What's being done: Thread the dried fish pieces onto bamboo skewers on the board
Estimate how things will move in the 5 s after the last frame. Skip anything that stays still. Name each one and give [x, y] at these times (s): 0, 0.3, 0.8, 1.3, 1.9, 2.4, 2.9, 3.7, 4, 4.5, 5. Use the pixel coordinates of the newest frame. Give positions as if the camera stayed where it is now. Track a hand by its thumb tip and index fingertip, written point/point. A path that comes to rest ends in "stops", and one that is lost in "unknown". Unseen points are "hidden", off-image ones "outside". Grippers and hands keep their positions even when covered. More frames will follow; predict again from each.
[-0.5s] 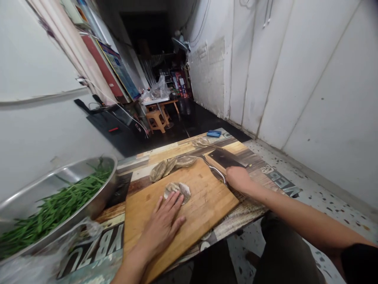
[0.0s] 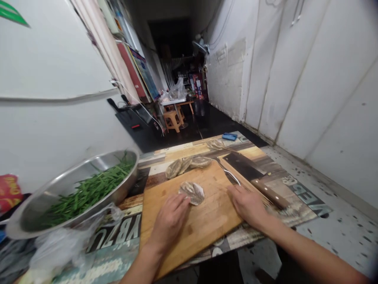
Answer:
flat pale dried fish piece: [192, 192] [191, 192] [192, 191] [198, 194] [197, 198] [191, 197] [199, 196] [192, 168] [190, 167] [192, 170] [177, 168]
thin bamboo skewer: hidden [224, 187] [227, 191] [229, 191] [230, 193] [229, 206] [225, 196] [205, 161] [202, 158] [202, 160] [200, 161]
left hand: [185, 208]/[192, 199] [189, 209]/[194, 203] [188, 207]/[194, 206] [198, 200]/[204, 190] [199, 205]/[205, 188] [193, 196]/[179, 189] [199, 206]/[185, 186] [195, 174]/[190, 171] [194, 179]/[193, 180] [194, 177]/[192, 175] [185, 173]/[182, 174]
right hand: [236, 196]/[229, 191] [235, 194]/[229, 188] [234, 194]/[229, 188] [235, 194]/[229, 188] [235, 197]/[228, 192] [244, 214]/[237, 208] [225, 198]/[222, 195] [199, 169]/[201, 171] [199, 169]/[204, 173] [200, 170]/[202, 173] [201, 169]/[199, 168]

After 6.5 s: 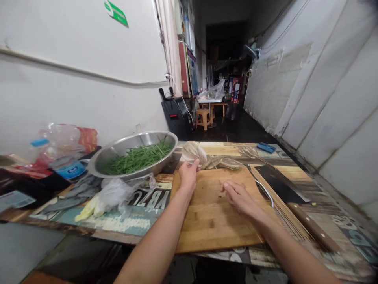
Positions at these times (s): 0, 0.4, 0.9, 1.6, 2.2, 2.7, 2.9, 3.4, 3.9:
flat pale dried fish piece: [194, 154] [198, 155] [200, 156] [202, 156] [206, 158] [208, 158] [207, 159] [203, 159] [205, 161]
thin bamboo skewer: hidden [231, 194] [230, 196] [231, 195] [233, 197] [239, 209] [242, 211] [238, 201] [239, 203]
left hand: [200, 159]/[196, 162] [203, 161]/[199, 163] [205, 162]/[201, 164] [205, 163]/[201, 167] [208, 165]/[206, 166] [211, 166]/[209, 166] [211, 166]/[208, 168] [205, 160]/[202, 161] [206, 161]/[203, 162]

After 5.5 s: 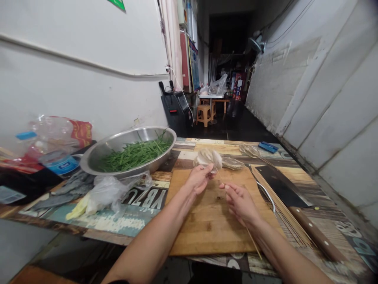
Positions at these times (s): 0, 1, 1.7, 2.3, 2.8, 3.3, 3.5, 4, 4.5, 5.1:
flat pale dried fish piece: [209, 159] [214, 165] [218, 160] [208, 155] [208, 154] [211, 155] [215, 158] [215, 159] [214, 159] [212, 161]
thin bamboo skewer: [241, 219] [240, 202] [250, 210] [242, 203] [245, 207] [243, 205] [243, 206] [248, 207] [243, 213] [236, 198]
right hand: [224, 185]/[220, 186] [228, 184]/[221, 180] [231, 180]/[221, 178] [227, 182]/[221, 181] [227, 183]/[220, 181] [228, 183]/[220, 181] [228, 182]/[221, 181] [231, 180]/[224, 181] [228, 184]/[222, 183] [227, 187]/[222, 182]

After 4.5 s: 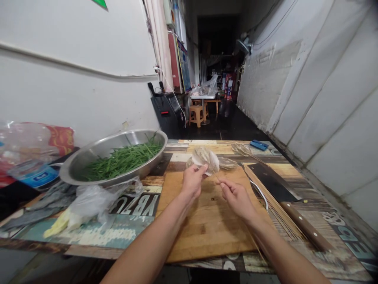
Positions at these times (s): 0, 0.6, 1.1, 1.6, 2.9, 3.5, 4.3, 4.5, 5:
flat pale dried fish piece: [206, 160] [204, 162] [205, 160] [205, 161] [209, 167] [208, 166] [211, 167] [212, 167] [215, 168]
thin bamboo skewer: [237, 212] [230, 198] [244, 207] [240, 211] [238, 213] [242, 214] [240, 220] [242, 219] [245, 219]

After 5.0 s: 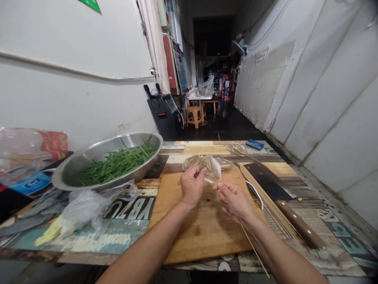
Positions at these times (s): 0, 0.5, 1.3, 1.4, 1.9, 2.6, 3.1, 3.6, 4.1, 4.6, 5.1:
flat pale dried fish piece: [209, 169] [209, 169] [203, 164] [200, 164] [206, 166] [204, 166] [202, 168] [201, 171] [200, 171] stops
thin bamboo skewer: [238, 219] [240, 214] [226, 199] [223, 199] [229, 204] [225, 197] [229, 203] [222, 202] [220, 202] [227, 205] [218, 199]
left hand: [206, 169]/[204, 177] [206, 170]/[203, 179] [203, 166]/[202, 166] [200, 165]/[199, 164] [207, 167]/[206, 167] [207, 165]/[203, 164] [204, 164]/[200, 165] [203, 166]/[199, 167] [201, 166]/[198, 167] stops
right hand: [217, 181]/[214, 188] [216, 181]/[215, 188] [216, 186]/[214, 191] [216, 188]/[212, 192] [219, 183]/[214, 187] [217, 186]/[210, 190] [215, 185]/[208, 189] [214, 192]/[209, 196] [217, 199]/[213, 197] [213, 187]/[207, 188] [219, 200]/[214, 197]

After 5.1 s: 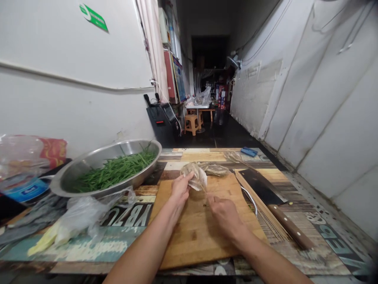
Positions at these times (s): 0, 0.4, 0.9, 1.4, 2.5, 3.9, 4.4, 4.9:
flat pale dried fish piece: [195, 176] [195, 175] [194, 175] [196, 174] [198, 176] [192, 175] [215, 153] [236, 156]
thin bamboo skewer: [214, 204] [212, 200] [215, 198] [216, 198] [217, 201] [211, 201] [233, 176] [256, 166]
left hand: [196, 171]/[193, 171] [191, 168]/[191, 167] [188, 168]/[191, 165] [189, 167]/[192, 165] [193, 168]/[193, 168] [192, 169]/[192, 166] [193, 167]/[195, 166] [198, 177]/[198, 174]
right hand: [215, 204]/[210, 201] [211, 200]/[207, 201] [209, 194]/[203, 198] [209, 193]/[204, 198] [206, 192]/[205, 201] [206, 197]/[204, 207] [233, 177]/[229, 180] [253, 165]/[254, 169]

